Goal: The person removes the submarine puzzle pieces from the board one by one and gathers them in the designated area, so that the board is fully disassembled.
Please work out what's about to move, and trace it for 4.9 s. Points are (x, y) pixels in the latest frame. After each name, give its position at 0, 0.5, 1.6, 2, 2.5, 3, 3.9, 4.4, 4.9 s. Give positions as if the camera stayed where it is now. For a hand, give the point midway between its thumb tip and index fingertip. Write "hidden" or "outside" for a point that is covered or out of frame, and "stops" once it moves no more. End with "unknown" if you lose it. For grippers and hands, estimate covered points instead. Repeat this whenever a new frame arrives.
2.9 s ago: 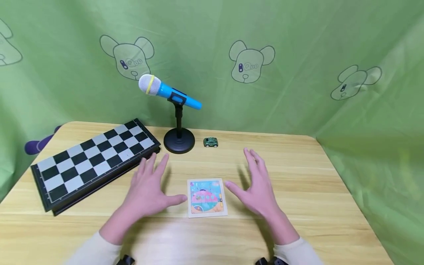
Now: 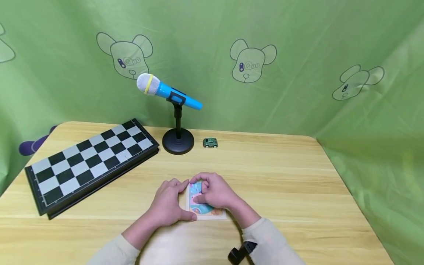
blue corner puzzle piece with purple detail: (194, 188) (195, 187) (196, 188) (196, 188) (197, 187) (212, 185) (232, 185) stops
right hand: (203, 190) (203, 190) (207, 189) (208, 189) (210, 188) (225, 185) (244, 185) (245, 185) (237, 185)

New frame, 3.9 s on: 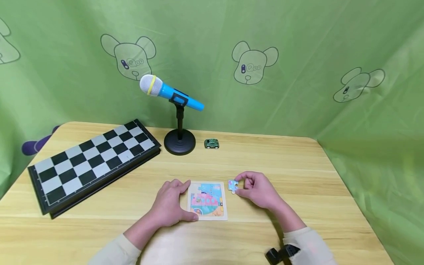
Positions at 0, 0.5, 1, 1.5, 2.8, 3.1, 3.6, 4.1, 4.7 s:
right hand: (246, 186) (247, 186) (238, 186) (218, 189) (211, 193) (211, 193) (214, 190) stops

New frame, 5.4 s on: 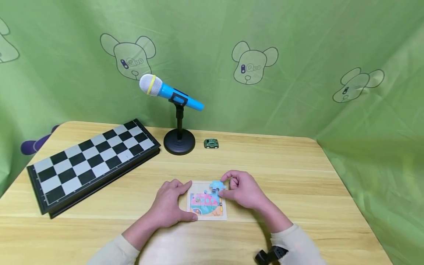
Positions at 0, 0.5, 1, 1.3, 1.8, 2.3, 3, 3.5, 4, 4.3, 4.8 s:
light blue edge puzzle piece: (216, 186) (231, 183) (244, 184) (247, 184) stops
right hand: (230, 187) (245, 186) (257, 186) (260, 186) (257, 187) (239, 189) (223, 194) (221, 195) (222, 192) (224, 190) (226, 190)

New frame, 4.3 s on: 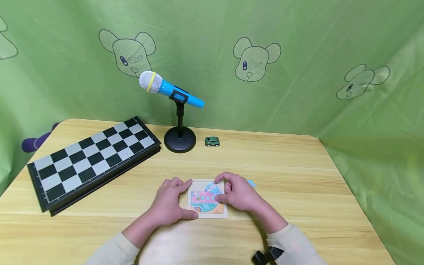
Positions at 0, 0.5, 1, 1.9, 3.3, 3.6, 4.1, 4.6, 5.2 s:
blue corner puzzle piece with pale pink spot: (213, 188) (215, 187) (230, 185) (256, 184) hidden (262, 186) stops
right hand: (225, 189) (227, 189) (242, 187) (267, 186) (255, 188) (239, 190) (218, 192) (209, 196) (209, 198)

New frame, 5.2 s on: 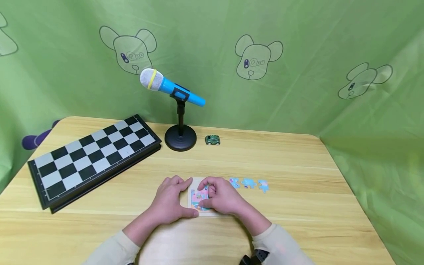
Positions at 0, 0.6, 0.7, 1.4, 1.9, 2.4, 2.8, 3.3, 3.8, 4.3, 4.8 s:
pink and blue submarine nose puzzle piece: (196, 196) (197, 195) (197, 195) (197, 195) (196, 196) (206, 196) (222, 196) (236, 196) stops
right hand: (210, 196) (210, 196) (210, 196) (209, 196) (209, 197) (217, 197) (233, 198) (247, 198) (249, 197) (244, 196) (224, 195)

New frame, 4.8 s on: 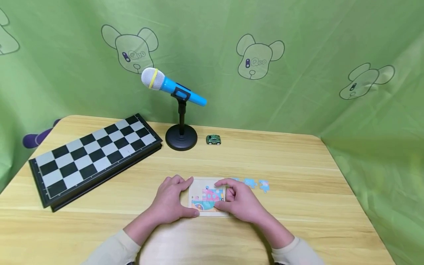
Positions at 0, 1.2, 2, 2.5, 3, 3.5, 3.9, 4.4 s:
pink submarine body puzzle piece: (208, 194) (208, 194) (208, 195) (217, 197) (239, 194) (252, 195) stops
right hand: (225, 195) (218, 196) (218, 199) (229, 199) (250, 196) (262, 199) (262, 200) (247, 197)

